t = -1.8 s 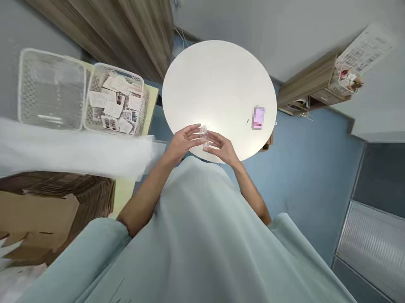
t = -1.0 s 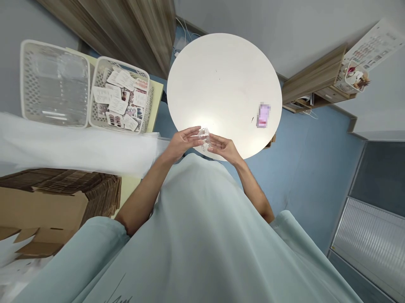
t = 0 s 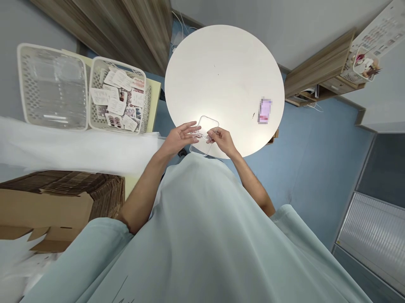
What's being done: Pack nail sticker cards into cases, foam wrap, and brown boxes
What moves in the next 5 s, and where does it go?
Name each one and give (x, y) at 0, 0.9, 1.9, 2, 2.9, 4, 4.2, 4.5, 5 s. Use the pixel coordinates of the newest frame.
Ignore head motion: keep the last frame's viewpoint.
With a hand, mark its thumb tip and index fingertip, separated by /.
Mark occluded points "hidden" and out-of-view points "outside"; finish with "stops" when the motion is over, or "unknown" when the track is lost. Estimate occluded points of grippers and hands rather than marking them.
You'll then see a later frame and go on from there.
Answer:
clear plastic hinged case: (204, 136) (152, 147) (208, 128) (211, 128) (208, 134) (210, 141) (210, 141) (212, 139) (201, 136)
nail sticker card: (198, 135) (195, 129) (215, 132) (214, 134) (207, 143) (210, 142) (209, 141) (211, 141) (201, 136)
left hand: (201, 141)/(199, 123) (149, 154)/(143, 145) (204, 131)/(201, 121) (206, 130)/(203, 120) (202, 135)/(200, 125) (202, 130)/(205, 130) (207, 135)/(207, 129) (208, 134)/(208, 126) (197, 143)/(192, 127)
right hand: (208, 129)/(208, 134) (198, 132)/(198, 126) (219, 132)/(222, 128) (219, 135)/(221, 132) (214, 135)/(215, 131) (216, 151)/(218, 143) (215, 152)/(223, 142) (215, 147)/(220, 143) (204, 143)/(210, 140)

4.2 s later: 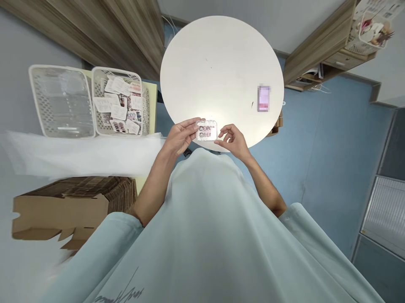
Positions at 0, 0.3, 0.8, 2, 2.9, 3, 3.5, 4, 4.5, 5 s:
clear plastic hinged case: (206, 130) (208, 129) (198, 127) (189, 128) stops
nail sticker card: (206, 131) (208, 131) (198, 128) (189, 128) stops
white foam wrap sheet: (86, 155) (86, 155) (86, 155) (86, 155) (86, 155) (86, 155) (81, 156) (48, 157) (136, 112) (219, 107)
left hand: (202, 125)/(202, 120) (203, 124)/(203, 117) (195, 135)/(188, 121) (189, 135)/(187, 130) (136, 163)/(129, 157) (134, 164)/(128, 159) (134, 167)/(129, 163) (112, 157)/(102, 154) (155, 123)/(135, 111) (213, 98)/(212, 91)
right hand: (213, 141)/(221, 132) (212, 137)/(218, 133) (200, 134)/(208, 132) (193, 133)/(193, 134) (144, 155)/(142, 152) (138, 156)/(135, 152) (141, 154)/(144, 155) (123, 145)/(127, 145) (194, 116)/(194, 117) (241, 127)/(241, 129)

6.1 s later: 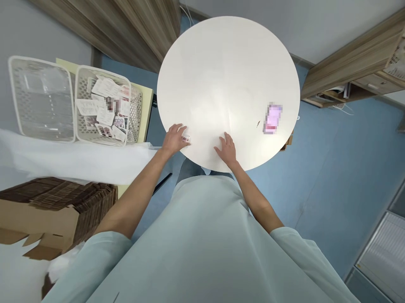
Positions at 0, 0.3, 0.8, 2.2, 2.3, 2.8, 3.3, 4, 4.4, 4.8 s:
clear plastic hinged case: (185, 136) (185, 142) (210, 146) hidden hidden (211, 148) (210, 148) hidden hidden hidden
nail sticker card: (185, 137) (185, 142) (211, 146) hidden hidden hidden hidden hidden hidden hidden
white foam wrap sheet: (208, 105) (208, 105) (208, 105) (207, 109) (206, 110) (204, 109) (202, 110) (203, 112) (200, 108) (196, 102)
left hand: (191, 143)/(188, 128) (182, 148)/(186, 136) (212, 152)/(210, 138) (203, 146)/(204, 143) (204, 146)/(204, 146) (203, 148)/(203, 148) (202, 148)/(202, 147) (215, 160)/(213, 145) (208, 155)/(213, 143) (208, 148)/(208, 142)
right hand: (216, 146)/(219, 138) (217, 144)/(222, 133) (230, 144)/(237, 136) (208, 152)/(206, 149) (207, 152)/(205, 150) (216, 147)/(218, 145) (213, 147)/(217, 147) (214, 145)/(219, 146) (220, 146)/(217, 144) (217, 144)/(214, 140)

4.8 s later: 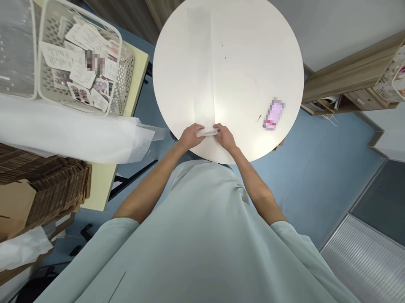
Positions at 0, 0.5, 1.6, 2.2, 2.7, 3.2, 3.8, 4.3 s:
white foam wrap sheet: (203, 77) (202, 76) (205, 101) (204, 96) (204, 101) (204, 109) (205, 104) (206, 118)
left hand: (204, 135)/(205, 130) (200, 124)/(197, 122) (205, 145)/(204, 135) (204, 126)/(198, 115) (204, 135)/(206, 123) (204, 139)/(202, 132) (204, 123)/(202, 113) (205, 142)/(205, 129)
right hand: (215, 133)/(212, 128) (212, 122)/(214, 122) (209, 144)/(208, 136) (211, 123)/(212, 118) (210, 136)/(206, 123) (210, 138)/(210, 132) (210, 121)/(207, 115) (209, 143)/(206, 131)

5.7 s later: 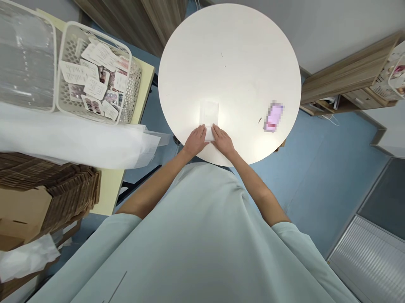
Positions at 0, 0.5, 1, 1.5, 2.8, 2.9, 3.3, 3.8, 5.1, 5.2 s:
white foam wrap sheet: (209, 123) (207, 128) (204, 123) (205, 131) (177, 117) stops
brown cardboard folding box: (22, 217) (22, 217) (22, 217) (22, 217) (22, 217) (22, 217) (22, 217) (22, 217) outside outside
left hand: (207, 141)/(208, 128) (206, 141)/(206, 136) (204, 128)/(200, 128) (202, 132)/(195, 126) (161, 149)/(158, 141) (152, 158)/(149, 151) (75, 192)/(73, 185) (53, 209)/(56, 202) outside outside
right hand: (212, 140)/(209, 128) (212, 140)/(212, 134) (210, 122)/(208, 116) (211, 133)/(212, 132) (192, 136)/(195, 137) (189, 139)/(193, 141) (163, 161)/(164, 161) (92, 205)/(89, 205) (71, 212)/(64, 199) (14, 224)/(29, 213)

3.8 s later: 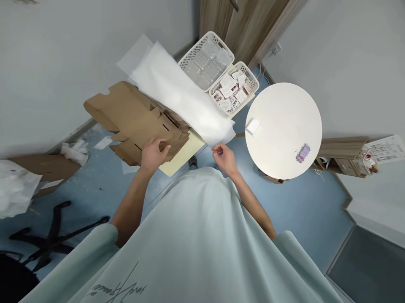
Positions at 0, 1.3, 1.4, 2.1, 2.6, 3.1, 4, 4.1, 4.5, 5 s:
brown cardboard folding box: (128, 122) (114, 108) (119, 103) (287, 122) (280, 143) (271, 143) stops
left hand: (169, 146)/(167, 142) (141, 134)/(148, 125) (137, 131)/(145, 116) (266, 147)/(281, 146) (265, 156)/(269, 159) (255, 155)/(260, 153) (253, 147)/(255, 145) (253, 147)/(256, 140) (256, 144)/(258, 141) (258, 146)/(256, 144)
right hand: (215, 152)/(214, 151) (180, 153)/(175, 143) (181, 141)/(179, 139) (299, 142)/(290, 149) (286, 157)/(281, 163) (276, 159)/(276, 159) (261, 158)/(272, 148) stops

